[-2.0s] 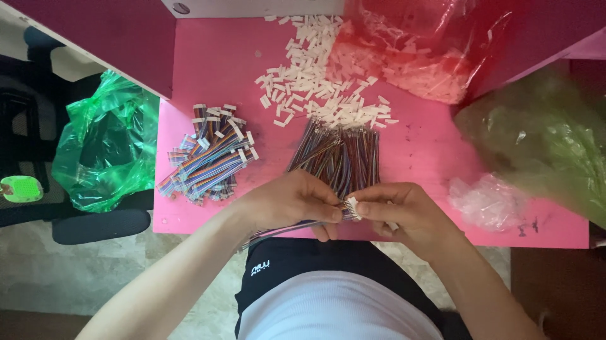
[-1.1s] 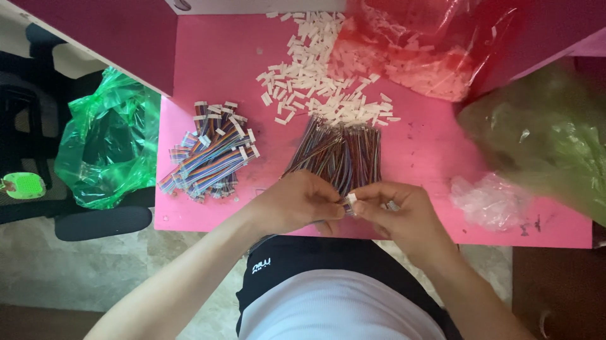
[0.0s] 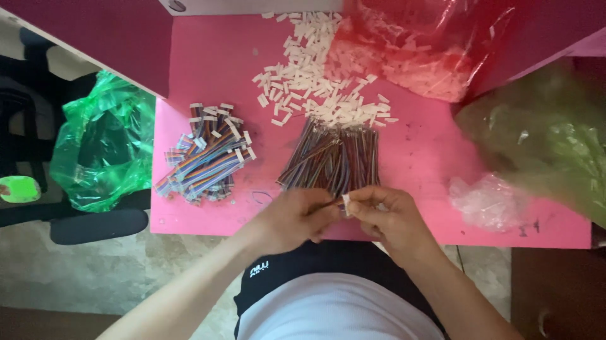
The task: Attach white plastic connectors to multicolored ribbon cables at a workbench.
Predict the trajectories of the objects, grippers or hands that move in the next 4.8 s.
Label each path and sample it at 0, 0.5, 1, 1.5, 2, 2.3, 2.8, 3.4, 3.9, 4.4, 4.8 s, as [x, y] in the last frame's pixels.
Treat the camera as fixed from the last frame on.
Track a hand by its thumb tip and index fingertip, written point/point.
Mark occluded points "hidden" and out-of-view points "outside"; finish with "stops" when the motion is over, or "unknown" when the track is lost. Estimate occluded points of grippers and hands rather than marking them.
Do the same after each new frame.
multicolored ribbon cable: [327, 205] [208, 153] [220, 153] stops
multicolored ribbon cable: hidden [376, 159] [323, 180] [319, 160] [323, 187] [335, 231] [336, 236] [331, 236] [306, 217] [303, 234] [293, 231]
white plastic connector: [347, 204] [250, 125] [257, 132] stops
white plastic connector: hidden hidden hidden hidden hidden hidden hidden hidden [365, 204] [359, 214] [355, 210]
left hand: [340, 211]/[328, 223] [250, 135]/[243, 133] [319, 192]/[312, 208] [338, 199]/[345, 197] [309, 148]/[324, 148] [356, 194]/[366, 192] [363, 197]/[371, 201] [357, 192]/[368, 203] [333, 182]/[344, 190] [342, 217]/[347, 224] [336, 223]/[334, 233]
right hand: [353, 207]/[349, 202] [381, 176]/[375, 178] [329, 198]/[320, 206] [342, 214]/[344, 221] [348, 233]/[355, 243] [378, 189]/[357, 193] [370, 171]/[355, 180] [373, 172]/[354, 181] [372, 194]/[356, 169] [357, 196]/[338, 191] [367, 207]/[350, 199]

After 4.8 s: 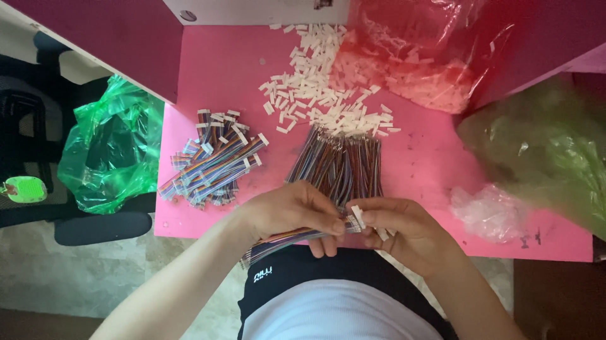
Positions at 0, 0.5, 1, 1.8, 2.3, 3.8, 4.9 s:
multicolored ribbon cable: [297, 236] [295, 231] [295, 231] [295, 232] [295, 232] [329, 218] hidden
left hand: [340, 229]/[338, 240] [344, 224]/[342, 234] [347, 225]/[343, 235] [347, 224]/[342, 235] [348, 225]/[343, 235] [350, 226]/[344, 233] [335, 194]/[335, 180]
right hand: [371, 215]/[353, 206] [374, 218]/[355, 208] [375, 217]/[356, 207] [375, 218]/[358, 206] [375, 217]/[357, 205] [362, 222]/[358, 218] [366, 206]/[387, 207]

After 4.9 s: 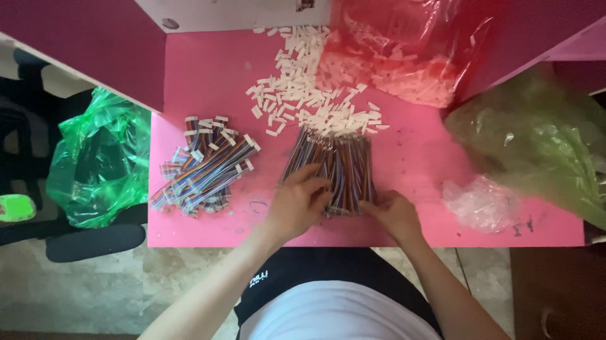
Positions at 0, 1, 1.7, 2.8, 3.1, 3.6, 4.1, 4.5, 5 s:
multicolored ribbon cable: [365, 175] [365, 164] [326, 181] [312, 227] [312, 241] [312, 244] [298, 245] stops
white plastic connector: hidden hidden hidden [367, 202] [359, 207] [361, 224] stops
left hand: [328, 195]/[327, 181] [364, 198]/[362, 200] [319, 144]/[334, 146] [341, 196]/[348, 202] [345, 221]/[351, 225] [346, 225]/[355, 230] [345, 232]/[344, 241] [345, 233]/[343, 242] [346, 230]/[347, 237]
right hand: [362, 206]/[383, 205] [365, 214]/[364, 225] [347, 235]/[358, 252] [389, 186]/[361, 179] [368, 213]/[356, 198] [363, 214]/[350, 212] [373, 223]/[361, 222] [369, 222]/[356, 222] [366, 222]/[355, 219]

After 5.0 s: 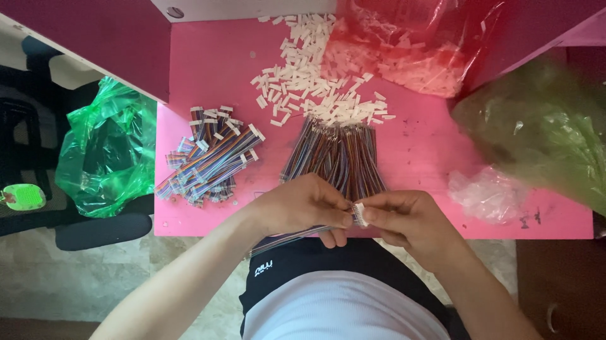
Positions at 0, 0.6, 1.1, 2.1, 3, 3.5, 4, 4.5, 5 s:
multicolored ribbon cable: [301, 233] [310, 229] [331, 200] [217, 164] stops
multicolored ribbon cable: hidden hidden hidden [369, 178] [337, 186] [336, 227] [326, 223] [316, 229] [316, 244]
white plastic connector: [361, 214] [356, 216] [357, 198] [245, 135] stops
white plastic connector: hidden hidden hidden hidden hidden hidden hidden [368, 191] [362, 218]
left hand: [349, 220]/[350, 228] [345, 220]/[341, 233] [344, 209]/[335, 214] [349, 200]/[351, 197] [328, 144]/[343, 145] [363, 196]/[372, 198] [356, 186]/[366, 192] [347, 202]/[354, 205] [355, 225]/[363, 230]
right hand: [368, 213]/[358, 210] [359, 218]/[355, 213] [364, 200]/[357, 195] [393, 201]/[389, 208] [352, 231]/[349, 238] [387, 162]/[395, 205] [384, 161]/[382, 205] [377, 204]/[367, 169] [372, 212]/[356, 205]

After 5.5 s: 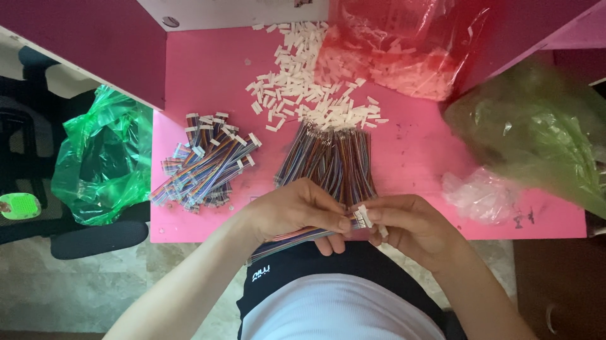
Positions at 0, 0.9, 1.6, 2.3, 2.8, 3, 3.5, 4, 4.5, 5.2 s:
multicolored ribbon cable: [301, 236] [302, 232] [304, 232] [304, 234] [311, 227] [312, 223] [333, 204] [291, 197] [249, 190] [249, 190]
multicolored ribbon cable: hidden hidden hidden hidden hidden hidden hidden hidden [357, 173] [365, 162]
white plastic connector: [365, 216] [362, 213] [364, 216] [359, 210] [358, 215] [360, 210] [358, 202] [313, 182] [268, 161] [268, 161]
left hand: [346, 225]/[345, 233] [348, 221]/[343, 231] [349, 224]/[348, 231] [349, 221]/[347, 229] [339, 218]/[340, 229] [345, 219]/[341, 230] [346, 211]/[338, 214] [235, 143]/[231, 132] [345, 199]/[340, 201] [350, 195]/[358, 202]
right hand: [376, 212]/[361, 210] [372, 210]/[359, 207] [375, 214]/[361, 209] [361, 216]/[356, 209] [363, 217]/[358, 210] [358, 215]/[352, 209] [360, 205]/[354, 198] [372, 194]/[386, 190] [365, 202]/[364, 203] [362, 209]/[358, 214]

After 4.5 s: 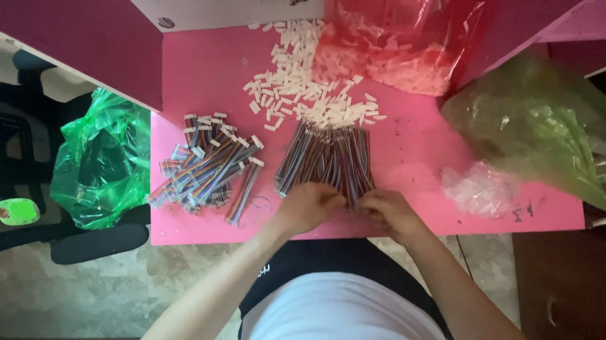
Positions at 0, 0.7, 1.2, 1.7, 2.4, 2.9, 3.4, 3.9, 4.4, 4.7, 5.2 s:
multicolored ribbon cable: [354, 175] [362, 164] [358, 178] [344, 182] [330, 229] [327, 220] [312, 238] [307, 235] [299, 228] stops
white plastic connector: hidden hidden hidden hidden hidden hidden [377, 194] [359, 210] stops
left hand: [343, 201]/[337, 204] [347, 198]/[356, 204] [356, 198]/[364, 194] [343, 161]/[355, 158] [361, 193]/[367, 197] [352, 193]/[360, 196] [344, 216]/[352, 218] [345, 216]/[350, 221] [344, 219]/[345, 226] stops
right hand: [363, 203]/[362, 204] [360, 211]/[356, 216] [356, 232]/[351, 232] [346, 239]/[344, 245] [375, 170]/[362, 175] [371, 177]/[358, 181] [370, 195]/[354, 185] [362, 217]/[348, 204] [371, 208]/[352, 205] [371, 206]/[351, 205] [373, 206]/[358, 201]

